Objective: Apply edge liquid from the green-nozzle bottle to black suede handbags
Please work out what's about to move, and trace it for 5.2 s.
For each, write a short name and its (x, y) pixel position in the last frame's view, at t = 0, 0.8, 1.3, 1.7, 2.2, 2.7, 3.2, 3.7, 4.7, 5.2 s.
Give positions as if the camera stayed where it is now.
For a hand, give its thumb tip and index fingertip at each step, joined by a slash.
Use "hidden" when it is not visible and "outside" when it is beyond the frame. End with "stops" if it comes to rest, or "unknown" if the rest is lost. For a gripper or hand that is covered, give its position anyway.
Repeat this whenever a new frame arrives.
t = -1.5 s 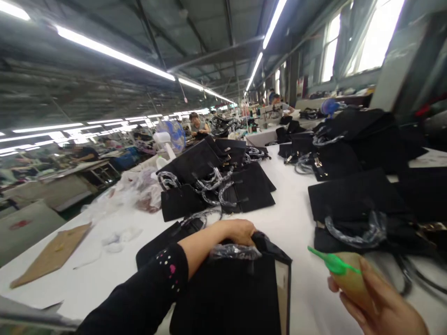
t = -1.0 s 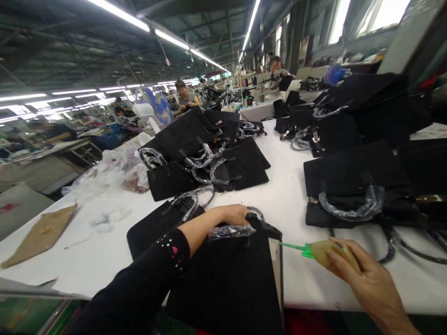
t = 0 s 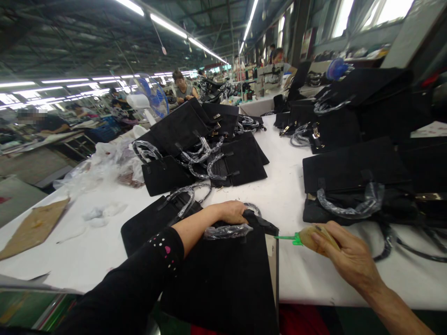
green-nozzle squeeze bottle: (314, 240) (320, 255) (321, 258) (322, 263) (319, 258) (319, 271) (324, 271) (319, 268) (320, 297) (336, 279)
black suede handbag with tan side panel: (225, 275) (226, 277) (226, 278) (226, 277) (225, 275) (226, 277) (227, 278) (225, 276) (227, 265) (232, 252)
right hand: (314, 236)/(315, 241) (318, 249)/(316, 249) (319, 254)/(315, 251) (320, 255)/(314, 252) (321, 258)/(315, 255) (320, 266)/(313, 261) (324, 268)/(317, 262) (319, 261)/(313, 259) (320, 287)/(315, 292) unknown

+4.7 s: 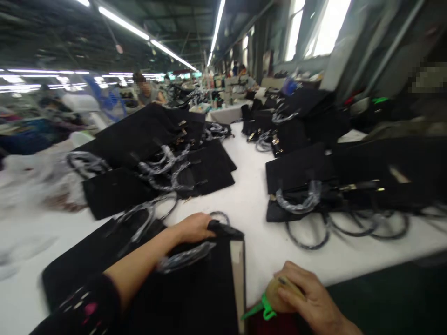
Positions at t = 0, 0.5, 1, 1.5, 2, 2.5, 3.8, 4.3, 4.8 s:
green-nozzle squeeze bottle: (279, 296) (290, 273) (300, 252) (280, 232) (278, 235) (277, 230) (275, 228) (274, 232) (274, 243)
black suede handbag with tan side panel: (190, 288) (194, 271) (199, 254) (204, 235) (204, 232) (207, 230) (210, 236) stops

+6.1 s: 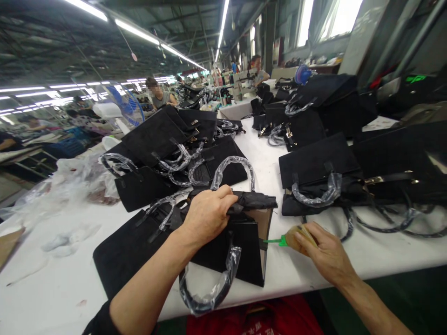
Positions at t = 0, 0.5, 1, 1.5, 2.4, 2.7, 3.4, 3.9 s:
green-nozzle squeeze bottle: (299, 239) (300, 243) (302, 245) (303, 252) (299, 259) (301, 259) (301, 251) (302, 254)
black suede handbag with tan side panel: (228, 240) (225, 246) stops
left hand: (225, 207)/(234, 204) (221, 218)/(231, 217) (219, 227)/(231, 226) (219, 228)/(230, 226) (215, 229)/(229, 221) (215, 229)/(229, 223) stops
right hand: (297, 234)/(306, 245) (298, 238)/(306, 250) (298, 237)/(307, 249) (298, 244)/(309, 258) (297, 253)/(300, 262) (298, 252)/(298, 257) (300, 250)/(300, 257) (300, 251)/(298, 253)

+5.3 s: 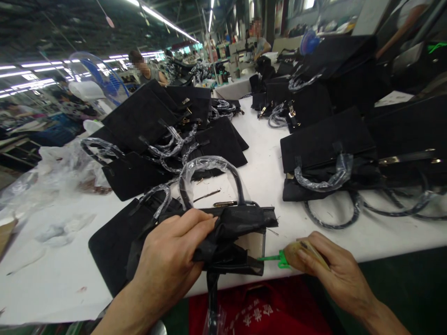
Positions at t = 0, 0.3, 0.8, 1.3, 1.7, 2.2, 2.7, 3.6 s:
green-nozzle squeeze bottle: (302, 256) (304, 257) (304, 250) (305, 257) (305, 264) (306, 259) (308, 260) (312, 265)
black suede handbag with tan side panel: (212, 242) (211, 252) (212, 259) (214, 270) (211, 277) (212, 278) (213, 279) (214, 282)
left hand: (206, 234)/(221, 227) (195, 250)/(216, 240) (196, 253)/(216, 244) (192, 270)/(215, 251) (195, 280)/(218, 257) (193, 282)/(217, 260) (198, 285)/(218, 260) (199, 289)/(216, 264)
right hand: (300, 251)/(303, 262) (303, 253)/(305, 265) (304, 248)/(302, 251) (304, 255)/(312, 270) (303, 259)/(308, 270) (305, 255)/(309, 266) (306, 252)/(314, 266) (310, 258)/(320, 273)

